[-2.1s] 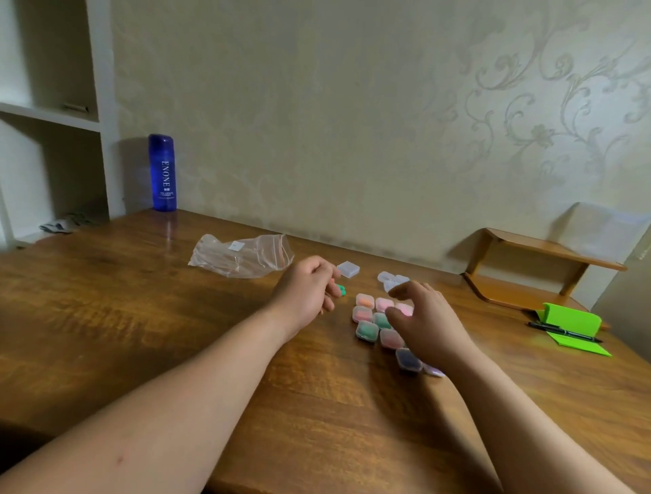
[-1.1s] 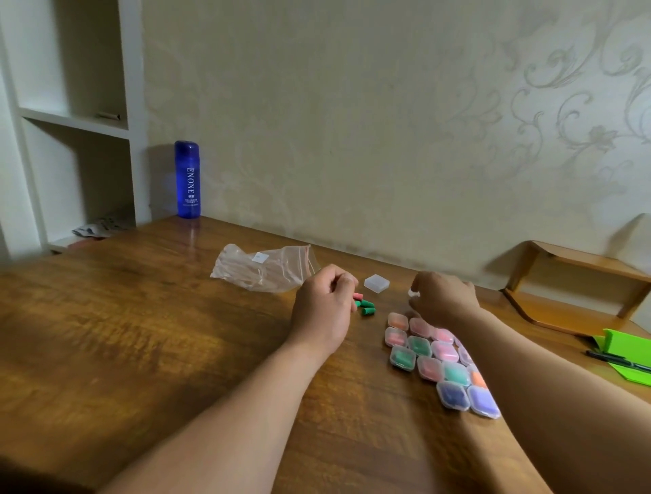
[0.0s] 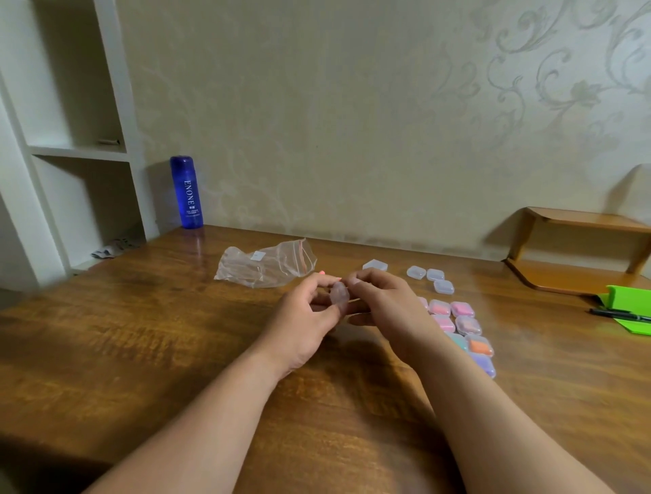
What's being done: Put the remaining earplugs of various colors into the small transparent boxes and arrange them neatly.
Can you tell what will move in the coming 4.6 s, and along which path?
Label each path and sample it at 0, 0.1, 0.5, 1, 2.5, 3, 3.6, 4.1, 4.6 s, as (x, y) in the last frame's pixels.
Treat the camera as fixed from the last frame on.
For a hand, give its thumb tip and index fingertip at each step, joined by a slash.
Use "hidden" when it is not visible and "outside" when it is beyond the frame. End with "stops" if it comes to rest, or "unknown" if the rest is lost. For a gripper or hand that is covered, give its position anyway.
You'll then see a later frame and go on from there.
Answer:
small clear plastic box: (340, 295) (342, 298) (328, 294) (340, 294) (338, 311) (299, 292) (302, 290) (309, 294) (312, 295)
green foam earplug: (369, 296) (369, 296) (369, 296) (369, 296) (369, 296) (369, 296) (360, 288) (352, 280) (312, 302)
left hand: (351, 290)/(349, 278) (354, 301)/(351, 278) (326, 268)/(338, 297) (346, 293)/(344, 280) (341, 330)/(361, 313) (290, 265)/(321, 284) (290, 262)/(322, 283) (297, 267)/(328, 289) (299, 267)/(333, 282)
right hand: (350, 281)/(342, 286) (349, 282)/(345, 288) (332, 292)/(328, 273) (346, 282)/(342, 283) (342, 282)/(335, 286) (383, 276)/(374, 272) (364, 293)/(364, 291) (356, 283)/(357, 274) (323, 304)/(310, 298)

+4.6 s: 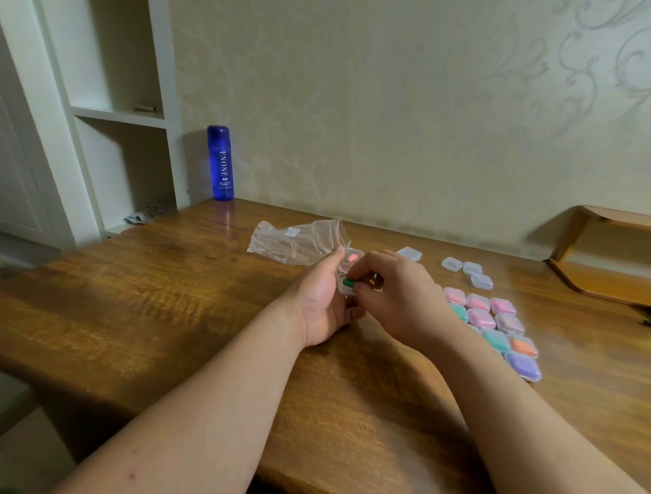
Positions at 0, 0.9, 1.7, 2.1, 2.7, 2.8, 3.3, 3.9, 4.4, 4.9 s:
small clear plastic box: (348, 276) (337, 270) (337, 270) (348, 275) (346, 274) (346, 275) (354, 281) (349, 281) (360, 286) (362, 282)
green foam earplug: (378, 278) (378, 278) (377, 276) (378, 257) (344, 278) (344, 278) (354, 284) (350, 280) hidden hidden
left hand: (339, 246)/(370, 265) (323, 244)/(355, 264) (325, 244)/(357, 265) (337, 246)/(366, 269) (336, 245)/(367, 263) (337, 244)/(368, 264) (340, 240)/(379, 273) (349, 257)/(376, 271) (365, 278)/(379, 273) (365, 278)/(377, 275)
right hand: (361, 286)/(349, 278) (384, 275)/(390, 272) (387, 272)/(389, 277) (388, 259)/(385, 255) (354, 273)/(348, 266) (356, 272)/(349, 266) (384, 239)/(364, 252) (347, 292)/(357, 269) (350, 297)/(354, 247) (359, 289)/(351, 261)

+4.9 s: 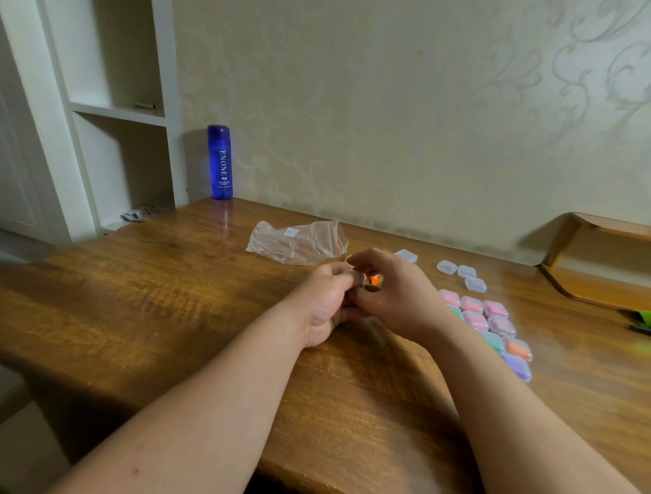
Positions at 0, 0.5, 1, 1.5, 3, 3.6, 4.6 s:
small clear plastic box: (358, 281) (444, 282) (444, 343) (446, 350) stops
small clear plastic box: (447, 267) (447, 267) (447, 267) (447, 267) hidden (400, 272) (392, 285)
left hand: (362, 277)/(373, 274) (369, 273)/(369, 268) (373, 274)/(377, 273) (375, 273)/(380, 275) (381, 238)/(391, 251) (383, 264)/(396, 259) (396, 270)/(386, 279)
right hand: (356, 288)/(348, 260) (436, 292)/(434, 271) (439, 352)/(431, 331) (507, 258)/(488, 253) (428, 244)/(425, 238) (413, 270)/(407, 275) (398, 266)/(394, 280)

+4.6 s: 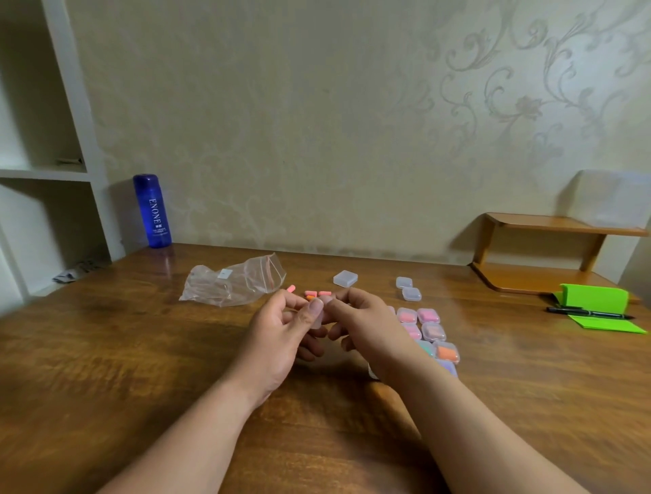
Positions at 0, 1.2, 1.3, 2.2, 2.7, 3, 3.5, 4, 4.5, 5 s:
small clear plastic box: (318, 314) (324, 314) (323, 314) (316, 339) (270, 307) (274, 307) (283, 305) (287, 313) (289, 315) (273, 303)
green foam earplug: (324, 309) (324, 309) (324, 309) (324, 309) (324, 309) (330, 310) (320, 294) (288, 310) (290, 327) (275, 318)
left hand: (317, 300)/(313, 308) (326, 320)/(333, 301) (324, 319)/(333, 304) (323, 304)/(345, 330) (267, 284)/(293, 294) (269, 285)/(296, 296) (273, 286)/(300, 296) (284, 292)/(301, 293) (288, 293)/(307, 297) (260, 283)/(287, 290)
right hand: (321, 295)/(321, 308) (325, 309)/(333, 315) (324, 309)/(333, 315) (331, 305)/(318, 305) (342, 288)/(333, 288) (344, 302)/(331, 296) (325, 290)/(326, 291) (297, 313)/(294, 310) (297, 314)/(291, 312) (361, 281)/(351, 283)

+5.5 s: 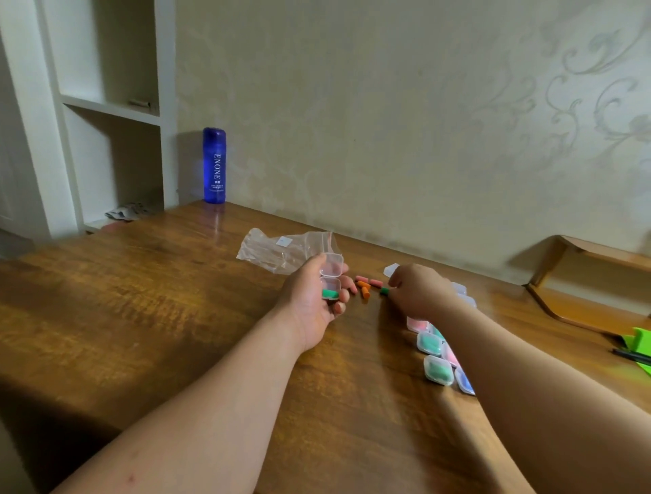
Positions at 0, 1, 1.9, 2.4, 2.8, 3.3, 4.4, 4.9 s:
small clear plastic box: (331, 280) (357, 294) (356, 292) (351, 298) (356, 301) (361, 304) (442, 303) (378, 347)
green foam earplug: (330, 294) (357, 307) (354, 307) (348, 305) (356, 305) hidden hidden (379, 351)
green foam earplug: (384, 291) (380, 281) (356, 300) (351, 299) (358, 300) hidden hidden (382, 345)
left hand: (326, 257)/(348, 270) (352, 266)/(373, 283) (349, 264)/(373, 284) (343, 258)/(372, 285) (362, 284)/(376, 286) (364, 293)/(378, 285) (368, 274)/(371, 279) (357, 273)/(364, 276)
right hand: (397, 289)/(390, 286) (385, 286)/(384, 283) (389, 274)/(384, 275) (371, 281)/(362, 283) (358, 311)/(368, 291) (357, 309)/(364, 263) (431, 310)/(430, 286) (368, 347)/(364, 320)

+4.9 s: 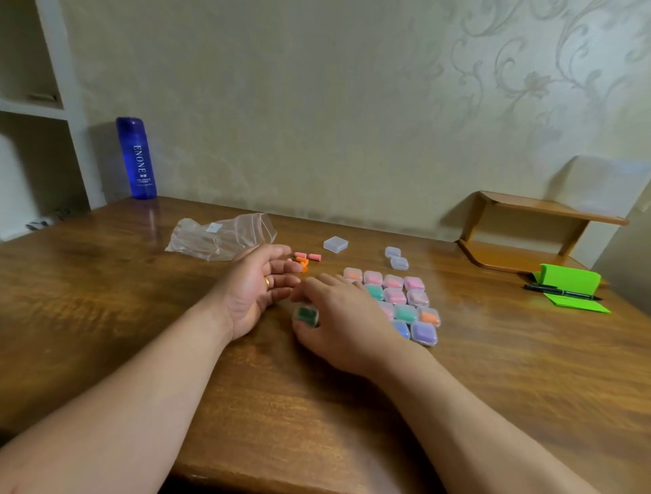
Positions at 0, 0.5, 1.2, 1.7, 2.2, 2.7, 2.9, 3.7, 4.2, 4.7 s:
small clear plastic box: (306, 316) (348, 321) stops
small clear plastic box: (393, 253) (393, 253) (391, 253) (391, 253) (332, 236) (292, 257) (294, 259) (300, 267) (299, 274) (294, 272)
green foam earplug: (306, 319) (348, 323) (348, 325) (348, 325) (348, 325) hidden hidden hidden hidden hidden
green foam earplug: (307, 313) (349, 318) (349, 319) (349, 319) (349, 319) hidden hidden hidden hidden hidden
left hand: (282, 249)/(292, 252) (286, 252)/(296, 253) (303, 222)/(317, 227) (311, 220)/(324, 227) (300, 226)/(313, 232) (291, 259)/(296, 252) (298, 264)/(299, 253) (301, 268)/(309, 256) (304, 276)/(309, 266) (298, 273)/(300, 268)
right hand: (294, 316)/(290, 293) (334, 325)/(330, 303) (374, 242)/(373, 235) (383, 251)/(394, 253) (333, 226)/(336, 218) (300, 251)/(298, 244) (302, 251)/(299, 249) (299, 252)/(307, 263) (298, 257)/(306, 266) (295, 258)/(305, 261)

